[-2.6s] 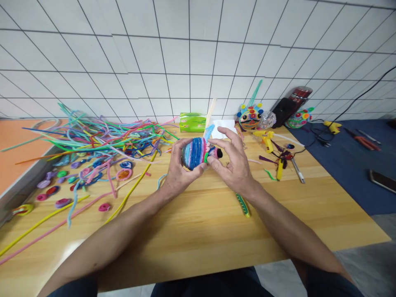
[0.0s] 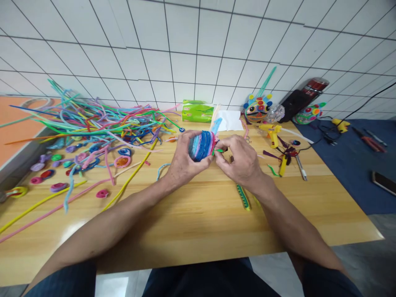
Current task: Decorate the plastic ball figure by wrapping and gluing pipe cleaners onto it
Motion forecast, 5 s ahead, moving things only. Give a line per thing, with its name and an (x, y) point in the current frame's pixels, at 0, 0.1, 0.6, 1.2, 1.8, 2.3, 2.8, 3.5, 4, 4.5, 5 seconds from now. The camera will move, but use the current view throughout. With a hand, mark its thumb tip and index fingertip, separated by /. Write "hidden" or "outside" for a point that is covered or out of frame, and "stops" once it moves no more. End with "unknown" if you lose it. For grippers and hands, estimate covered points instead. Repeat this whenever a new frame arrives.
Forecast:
pipe-cleaner-wrapped ball figure: (204, 146) (204, 146) (205, 147) (201, 146) (195, 139) (193, 138) (193, 136) (192, 135) (193, 134) (190, 130) (193, 135)
green and yellow pliers: (242, 194) (242, 194) (242, 194) (242, 194) (238, 176) (277, 157) (234, 155) (234, 175) (261, 156) (228, 155) (220, 149)
left hand: (210, 156)/(201, 134) (210, 157)/(201, 134) (210, 158)/(201, 135) (207, 156)/(195, 136) (202, 146)/(186, 128) (201, 145)/(187, 127) (200, 144)/(186, 127) (200, 141)/(185, 125) (201, 143)/(185, 125) (199, 138)/(181, 119) (201, 143)/(185, 121)
right hand: (218, 151)/(214, 152) (218, 151)/(213, 152) (217, 151)/(211, 152) (212, 149)/(208, 146) (232, 187)/(241, 173) (273, 164)/(250, 159) (230, 174)/(225, 164) (239, 179)/(239, 171) (262, 171)/(249, 164) (226, 171)/(223, 165) (229, 160)/(237, 135)

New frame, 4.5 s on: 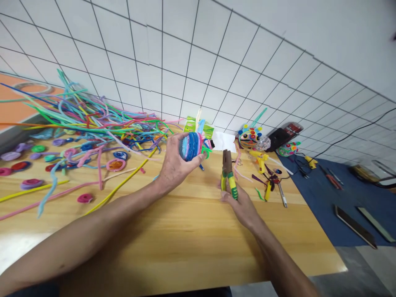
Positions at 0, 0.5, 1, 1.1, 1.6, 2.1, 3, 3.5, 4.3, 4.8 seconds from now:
pipe-cleaner-wrapped ball figure: (195, 146) (198, 151) (197, 152) (197, 152) (198, 154) (196, 155) (195, 156) (196, 156) (194, 156) (192, 151)
green and yellow pliers: (228, 174) (221, 168) (218, 163) (218, 162) (222, 163) (223, 165) (218, 168) (220, 169) (218, 168) (227, 174)
left hand: (201, 154)/(189, 134) (203, 159)/(194, 137) (203, 161)/(195, 138) (204, 162)/(196, 139) (203, 164)/(198, 141) (203, 165)/(197, 142) (203, 165)/(195, 146) (204, 165)/(195, 146) (201, 164)/(193, 147) (198, 157)/(187, 142)
right hand: (220, 189)/(216, 183) (223, 179)/(234, 157) (219, 176)/(231, 153) (219, 175)/(231, 153) (221, 174)/(230, 156) (221, 176)/(229, 157) (222, 175)/(217, 171) (218, 178)/(218, 163) (219, 179)/(218, 161) (229, 181)/(226, 172)

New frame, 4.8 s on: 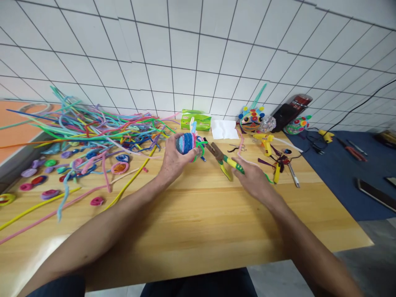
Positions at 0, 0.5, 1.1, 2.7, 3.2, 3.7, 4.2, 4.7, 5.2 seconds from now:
pipe-cleaner-wrapped ball figure: (189, 144) (194, 147) (197, 151) (199, 148) (200, 150) (197, 147) (193, 145) (196, 148) (197, 147)
green and yellow pliers: (223, 161) (249, 179) stops
left hand: (196, 149)/(183, 135) (202, 154)/(189, 139) (205, 158)/(195, 142) (198, 151)/(189, 138) (196, 151)/(190, 139) (192, 142)/(192, 137) (185, 136)/(195, 138) (185, 140)/(198, 140) (186, 139)/(197, 140)
right hand: (233, 168)/(229, 160) (232, 163)/(230, 157) (207, 152)/(207, 158) (207, 161)/(216, 143) (198, 163)/(208, 142) (202, 159)/(208, 139) (215, 147)/(218, 141) (209, 154)/(212, 152) (214, 157)/(216, 152)

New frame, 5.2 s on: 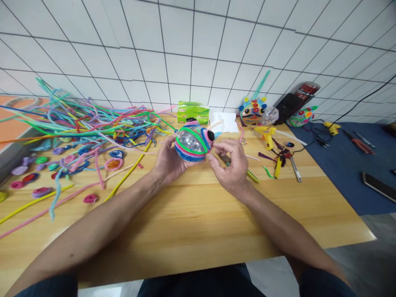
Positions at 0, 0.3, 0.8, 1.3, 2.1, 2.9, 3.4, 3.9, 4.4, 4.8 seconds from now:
pipe-cleaner-wrapped ball figure: (193, 142) (192, 141) (192, 143) (196, 147) (196, 150) (198, 156) (198, 158) (196, 158) (197, 160) (197, 161)
left hand: (182, 133)/(194, 134) (190, 148)/(183, 129) (201, 153)/(186, 134) (204, 155)/(189, 138) (202, 154)/(191, 140) (202, 151)/(195, 146) (204, 151)/(195, 148) (198, 142)/(203, 146) (200, 145)/(203, 151) (201, 147)/(203, 152)
right hand: (211, 152)/(212, 146) (203, 161)/(207, 145) (203, 160)/(198, 148) (207, 160)/(199, 152) (207, 160)/(199, 151) (209, 162)/(195, 152) (208, 164)/(194, 149) (208, 164)/(195, 154) (207, 166)/(195, 157) (205, 166)/(195, 158)

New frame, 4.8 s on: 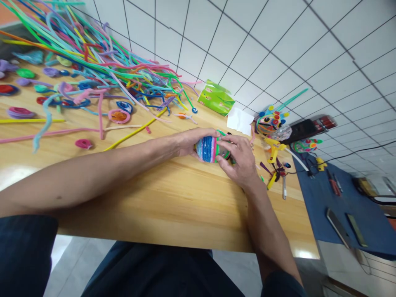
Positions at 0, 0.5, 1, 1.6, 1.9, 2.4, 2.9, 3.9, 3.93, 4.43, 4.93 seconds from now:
left hand: (221, 135)/(219, 141) (224, 136)/(218, 141) (222, 133)/(219, 139) (221, 134)/(217, 141) (221, 135)/(216, 142) (223, 136)/(217, 143) (219, 147)/(212, 133) (210, 157)/(206, 133) stops
right hand: (217, 156)/(214, 144) (215, 156)/(213, 141) (218, 156)/(213, 141) (216, 158)/(211, 140) (214, 158)/(210, 139) (216, 157)/(211, 141) (224, 155)/(223, 141) (213, 164)/(211, 153) (213, 164)/(210, 153) (232, 158)/(229, 153) (264, 152)/(269, 150)

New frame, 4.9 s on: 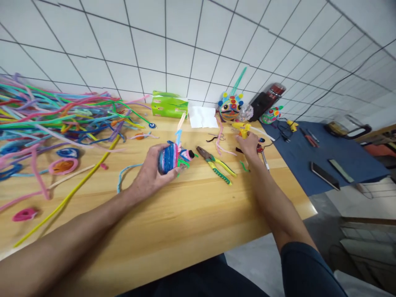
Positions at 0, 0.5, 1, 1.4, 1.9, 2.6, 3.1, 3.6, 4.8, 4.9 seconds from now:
yellow hot glue gun: (243, 129) (228, 132) (212, 151) (208, 154) (208, 155) stops
right hand: (238, 136)/(242, 133) (218, 144)/(224, 144) (210, 159)/(208, 149) (209, 159)/(205, 151) (211, 158)/(205, 152) (210, 158)/(207, 153) (209, 158)/(207, 153) (210, 158)/(208, 152) (209, 159)/(207, 154) (210, 159)/(207, 155)

